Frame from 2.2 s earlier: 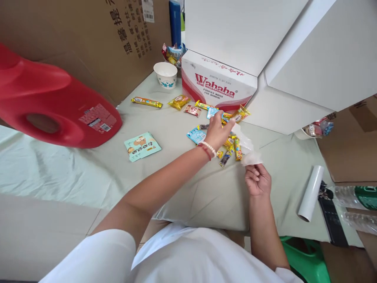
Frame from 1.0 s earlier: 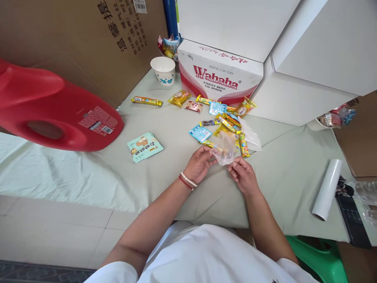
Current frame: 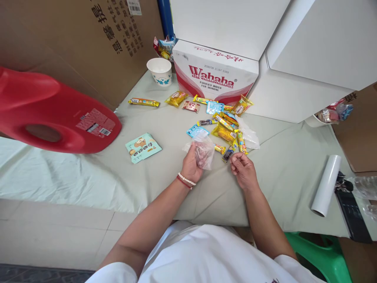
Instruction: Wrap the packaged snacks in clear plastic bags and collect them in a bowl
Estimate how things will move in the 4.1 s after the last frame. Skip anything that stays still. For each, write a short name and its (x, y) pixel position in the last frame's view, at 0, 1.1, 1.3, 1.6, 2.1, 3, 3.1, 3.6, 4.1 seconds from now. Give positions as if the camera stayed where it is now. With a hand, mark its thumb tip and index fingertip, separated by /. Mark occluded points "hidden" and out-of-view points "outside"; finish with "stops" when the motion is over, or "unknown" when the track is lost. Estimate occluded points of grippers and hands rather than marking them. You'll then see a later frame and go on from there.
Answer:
clear plastic bag: (201, 149) (218, 165) (201, 179) (209, 184) (213, 180) (226, 177) (227, 178) (230, 179) (228, 172)
left hand: (196, 139)/(204, 147) (188, 135)/(200, 133) (183, 133)/(196, 128) (197, 143)/(207, 135) (200, 151)/(197, 149) (211, 172)/(209, 162) (212, 168)/(211, 161) (221, 174)/(216, 174) (216, 164)/(215, 174)
right hand: (231, 158)/(232, 160) (231, 183)/(233, 179) (238, 232)/(233, 225) (220, 171)/(223, 164) (228, 170)/(232, 169) (243, 169)/(248, 170) (245, 169)/(249, 170) (248, 169)/(253, 167) (216, 183)/(216, 184)

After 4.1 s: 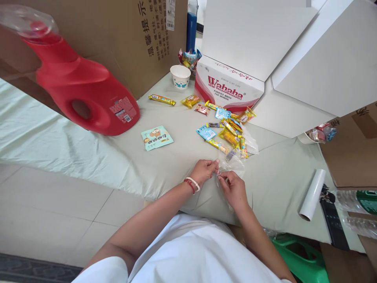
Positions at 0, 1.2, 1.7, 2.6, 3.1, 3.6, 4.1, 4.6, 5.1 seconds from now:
clear plastic bag: (231, 168) (224, 180) (221, 169) (216, 171) (204, 179) (207, 181) stops
left hand: (222, 160)/(218, 170) (217, 168)/(212, 169) (198, 157)/(194, 160) (191, 175)/(197, 165) (188, 181)/(193, 172) (195, 176)/(196, 160) stops
right hand: (219, 177)/(218, 178) (235, 177)/(235, 176) (246, 174)/(246, 175) (243, 182)/(238, 181) (222, 175)/(216, 172) (221, 184)/(217, 177) (197, 139)/(205, 133) (219, 117)/(219, 118) (223, 113)/(224, 109)

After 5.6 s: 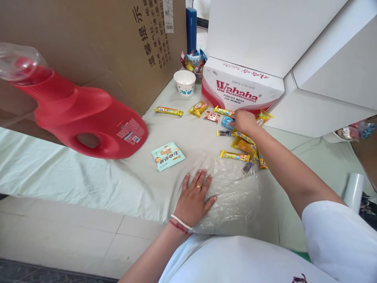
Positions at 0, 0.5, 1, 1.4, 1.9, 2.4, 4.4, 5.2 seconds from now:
clear plastic bag: (228, 194) (228, 194) (228, 194) (228, 194) (228, 194) (224, 192) (219, 187) (226, 183)
light blue snack packet: (228, 123) (226, 183) (226, 186) (226, 186) (226, 186) (226, 186) (222, 186) (226, 185)
left hand: (215, 196)/(212, 177) (216, 199)/(209, 173) (216, 200)/(210, 175) (213, 195)/(210, 175) (204, 196)/(209, 181) (196, 217)/(199, 219) (185, 170)/(191, 168) (223, 195)/(227, 189)
right hand: (230, 123)/(233, 121) (225, 185)/(225, 183) (247, 131)/(249, 128) (250, 145)/(244, 138) (231, 209)/(225, 197) (252, 222)/(242, 219) (226, 200)/(213, 195) (233, 200)/(224, 195)

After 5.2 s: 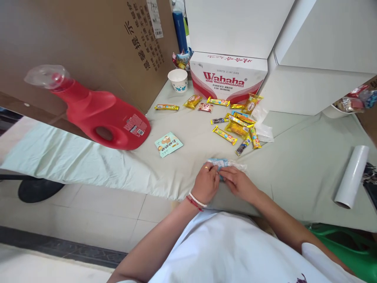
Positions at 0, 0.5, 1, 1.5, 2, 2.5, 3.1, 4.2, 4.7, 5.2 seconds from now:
clear plastic bag: (222, 165) (218, 168) (210, 168) (212, 164) (236, 163) (290, 140) (298, 118) stops
light blue snack packet: (219, 165) (218, 169) (210, 169) (212, 164) (236, 163) (290, 140) (297, 118) stops
light blue snack packet: (219, 164) (218, 166) (211, 167) (213, 163) (235, 162) (290, 139) (298, 118) stops
clear plastic bag: (260, 115) (260, 115) (260, 115) (260, 115) (260, 115) (260, 115) (260, 115) (234, 160) (231, 163) (229, 167)
left hand: (216, 172)/(220, 168) (216, 175)/(220, 167) (206, 169)/(206, 163) (214, 167)/(211, 170) (241, 178)/(245, 165) (223, 169)/(223, 166) (185, 184)/(186, 182) (234, 170)/(232, 170) (233, 173)/(226, 178) (226, 167)/(220, 175)
right hand: (226, 176)/(217, 172) (229, 162)/(228, 163) (216, 163)/(210, 163) (219, 174)/(212, 165) (240, 171)/(237, 158) (297, 138)/(298, 136) (309, 108)/(307, 110) (236, 158)/(235, 160) (236, 172)/(236, 161) (239, 168)/(240, 171)

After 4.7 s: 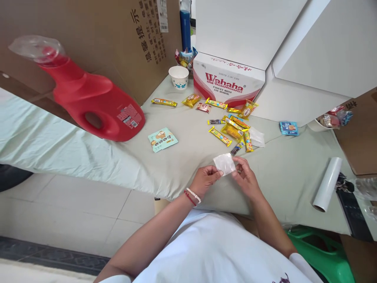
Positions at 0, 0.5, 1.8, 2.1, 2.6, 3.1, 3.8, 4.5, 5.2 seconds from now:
clear plastic bag: (224, 164) (222, 167) (219, 174) (216, 170) (219, 175) (214, 174) (221, 179) (228, 172) (232, 162)
left hand: (226, 172)/(218, 177) (219, 167)/(213, 175) (218, 175)/(217, 178) (215, 171)/(213, 174) (213, 177)/(209, 178) (212, 169)/(208, 168) (215, 181)/(211, 172) (203, 180)/(210, 182) (218, 169)/(211, 169)
right hand: (229, 172)/(229, 162) (231, 169)/(232, 172) (222, 171)/(223, 175) (229, 170)/(228, 170) (225, 179)/(225, 182) (217, 184)/(220, 173) (238, 168)/(241, 171) (251, 165)/(255, 167) (247, 168)/(250, 170)

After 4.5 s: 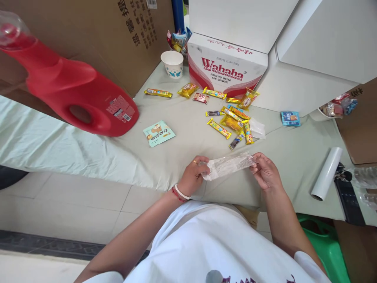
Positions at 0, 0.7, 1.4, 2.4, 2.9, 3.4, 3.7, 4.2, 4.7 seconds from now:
clear plastic bag: (229, 165) (232, 155) (241, 160) (208, 156) (219, 169) (218, 174) (218, 173) (225, 173) (225, 173)
left hand: (203, 174)/(210, 176) (218, 163)/(211, 162) (234, 169)/(231, 169) (200, 144)/(206, 142) (220, 165)/(221, 165) (223, 148)/(218, 150) (220, 149)/(217, 152) (219, 157)/(214, 159) (217, 154)/(210, 151)
right hand: (252, 159)/(255, 160) (248, 161)/(251, 163) (260, 157)/(261, 155) (238, 181)/(235, 181) (221, 150)/(224, 148) (227, 154)/(220, 146) (227, 156)/(222, 147) (234, 148)/(226, 147) (230, 153)/(231, 154)

